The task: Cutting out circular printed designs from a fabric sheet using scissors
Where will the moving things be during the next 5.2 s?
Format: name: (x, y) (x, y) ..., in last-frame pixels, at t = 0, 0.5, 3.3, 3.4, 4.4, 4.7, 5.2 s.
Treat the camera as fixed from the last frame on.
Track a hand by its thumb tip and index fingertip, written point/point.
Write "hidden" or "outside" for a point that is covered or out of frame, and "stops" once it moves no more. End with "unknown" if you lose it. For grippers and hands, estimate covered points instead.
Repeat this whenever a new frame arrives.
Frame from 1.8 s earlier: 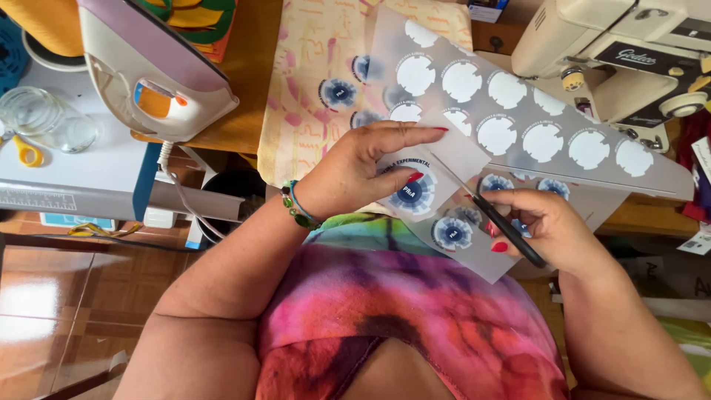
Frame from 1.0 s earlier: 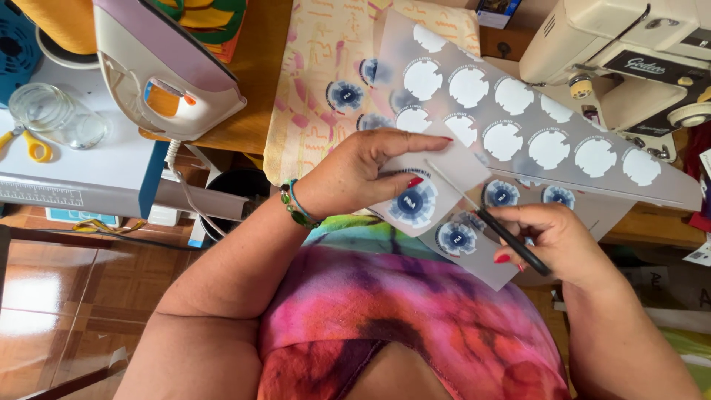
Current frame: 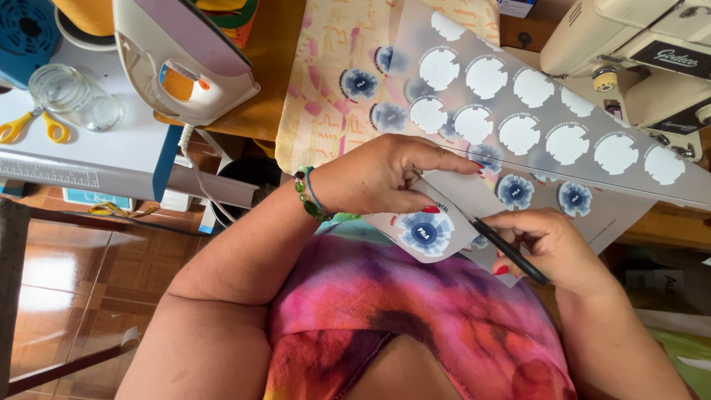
black-handled scissors: (482, 227) (477, 232) hidden (530, 114) (467, 225) stops
translucent strip of blue circular prints: hidden hidden (425, 113) (423, 115) (453, 120) (454, 119) (460, 126)
blank translucent film scrap: hidden hidden hidden hidden (408, 217) (408, 222) (418, 233)
left hand: (436, 208)/(476, 170) (441, 222)/(480, 180) (388, 186)/(388, 119) (377, 184)/(396, 147) (404, 209)/(421, 160) (403, 211)/(423, 160) (406, 217)/(425, 167)

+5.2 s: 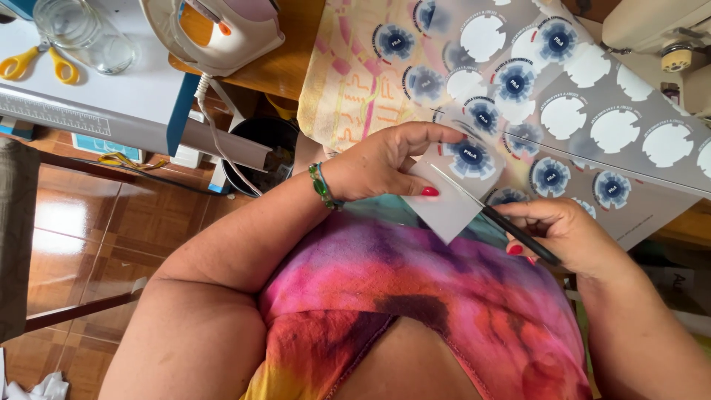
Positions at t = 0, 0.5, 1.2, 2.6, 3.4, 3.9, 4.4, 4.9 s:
black-handled scissors: (491, 212) (479, 213) (476, 218) (543, 219) (568, 232) (557, 232) (545, 233) (529, 233)
translucent strip of blue circular prints: (502, 98) (516, 107) (519, 101) (516, 148) stops
blank translucent film scrap: (447, 213) (443, 226) (450, 240) hidden (293, 174) hidden hidden hidden
left hand: (435, 195)/(463, 141) (437, 209)/(474, 158) (451, 215)/(487, 153) (401, 0)/outside (291, 175)/(292, 172) (251, 193)/(239, 198) (276, 189)/(273, 186) (431, 166)/(454, 209)
right hand: (506, 244)/(493, 209) (491, 251)/(481, 211) (468, 258)/(485, 208) (554, 228)/(564, 205) (544, 219)/(554, 221) unknown

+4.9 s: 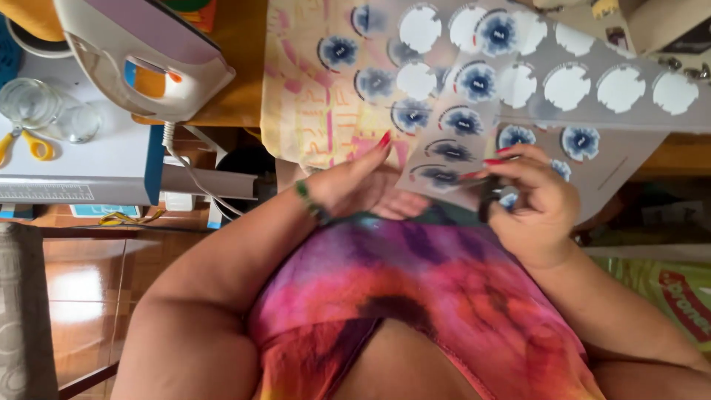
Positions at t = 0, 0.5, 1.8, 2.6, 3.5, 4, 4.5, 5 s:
black-handled scissors: (491, 191) (493, 208) (472, 193) (474, 191) (479, 201) (474, 200) (473, 200) (535, 156)
translucent strip of blue circular prints: (467, 106) (454, 98) (455, 90) (467, 85) (481, 84) (481, 94) (487, 98) (480, 112)
film square with blue circular print: hidden hidden (395, 184) (406, 189) (414, 198) (416, 207) (420, 214) (402, 224)
left hand: (386, 149)/(422, 186) (418, 174)/(439, 119) (412, 161)/(443, 107) (423, 168)/(455, 112) (429, 174)/(465, 124) (436, 195)/(474, 138) (439, 200)/(478, 141) (418, 206)/(453, 157)
right hand: (488, 187)/(493, 168) (500, 218)/(497, 188) (484, 230)/(477, 193) (483, 226)/(480, 189) (483, 234)/(475, 194) (482, 238)/(473, 199) (479, 241)/(472, 197) (512, 195)/(539, 160)

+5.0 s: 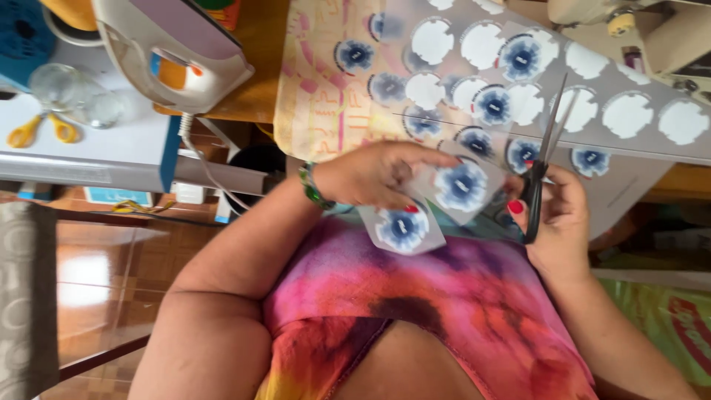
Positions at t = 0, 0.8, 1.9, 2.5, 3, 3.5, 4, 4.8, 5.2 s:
black-handled scissors: (539, 169) (538, 171) (531, 234) (493, 213) stops
film square with blue circular print: (401, 227) (319, 101) (313, 102) stops
film square with blue circular print: hidden hidden hidden (428, 195) (429, 196) (428, 198) (435, 204) (435, 207) (437, 212)
left hand: (419, 211)/(456, 164) (306, 89)/(313, 58) (441, 175)/(471, 131) (437, 182)/(471, 138) (438, 182)/(473, 140) (437, 184)/(473, 140) (442, 189)/(483, 146) (444, 191)/(479, 144) (450, 199)/(485, 145)
right hand: (514, 206)/(543, 173) (508, 203)/(537, 176) (540, 268)/(532, 228) (503, 249)/(497, 213) (502, 249)/(496, 213) (503, 250)/(498, 216) (497, 247)/(492, 209) (495, 251)/(494, 213) (494, 252)/(494, 212)

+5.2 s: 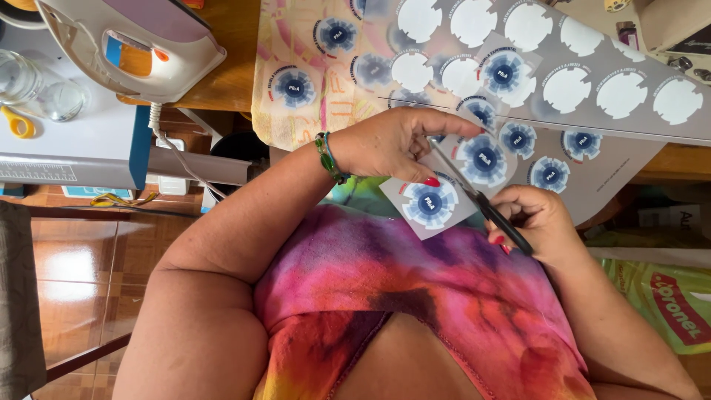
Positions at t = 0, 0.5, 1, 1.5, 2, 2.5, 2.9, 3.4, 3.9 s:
black-handled scissors: (482, 202) (573, 137) (555, 145) (550, 145) (517, 163) (549, 208) (499, 207) (492, 198) (478, 201)
translucent strip of blue circular prints: (482, 113) (458, 109) (457, 126) (462, 121) (454, 126) (441, 120) (441, 122) (436, 125) (438, 130)
film square with blue circular print: (429, 203) (419, 208) (360, 131) (302, 87) (293, 86) stops
left hand: (443, 189)/(479, 131) (432, 194)/(469, 143) (352, 116)/(355, 63) (289, 71)/(292, 39) (444, 158)/(451, 109) (424, 151)/(453, 100) (428, 192)/(453, 127) (408, 176)/(436, 137) (410, 176)/(437, 135)
right hand: (488, 241)/(488, 199) (551, 178)/(551, 154) (515, 178)/(550, 156) (514, 179)/(545, 155) (489, 196)/(519, 163) (555, 245)/(548, 200) (514, 236)/(499, 206) (504, 227)/(491, 199) (491, 233)/(479, 196)

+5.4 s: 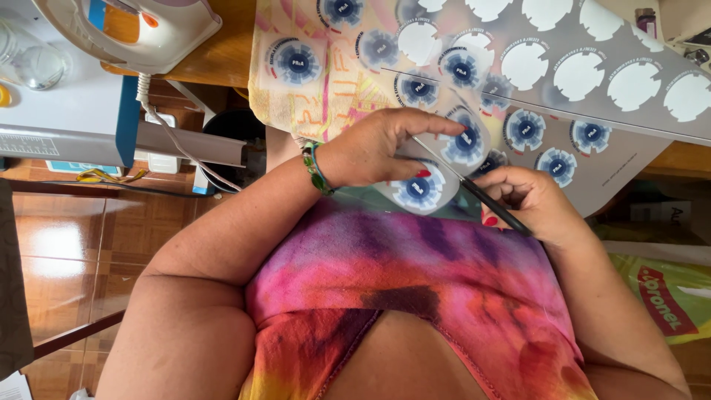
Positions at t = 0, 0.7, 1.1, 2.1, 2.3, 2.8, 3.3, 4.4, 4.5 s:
black-handled scissors: (472, 188) (470, 192) (472, 197) (532, 127) (530, 126) (535, 130) (505, 134) (478, 181) (477, 181)
translucent strip of blue circular prints: (455, 120) (470, 118) (475, 129) (479, 122) (477, 120) (479, 122) (467, 116) (443, 122) (443, 122)
film square with blue circular print: (418, 188) (416, 194) (416, 200) (311, 64) stops
left hand: (423, 166)/(462, 123) (428, 185)/(458, 133) (432, 192)/(464, 142) (301, 51)/(310, 18) (303, 43)/(315, 22) (329, 60)/(336, 36) (466, 152)/(482, 107) (426, 157)/(453, 111) (427, 157)/(452, 110)
right hand: (479, 225)/(475, 187) (481, 230)/(476, 192) (480, 237)/(475, 193) (505, 162)/(529, 138) (505, 164)/(528, 135) (509, 166)/(536, 141) (482, 168)/(504, 135) (488, 206)/(478, 179) (489, 207)/(478, 179)

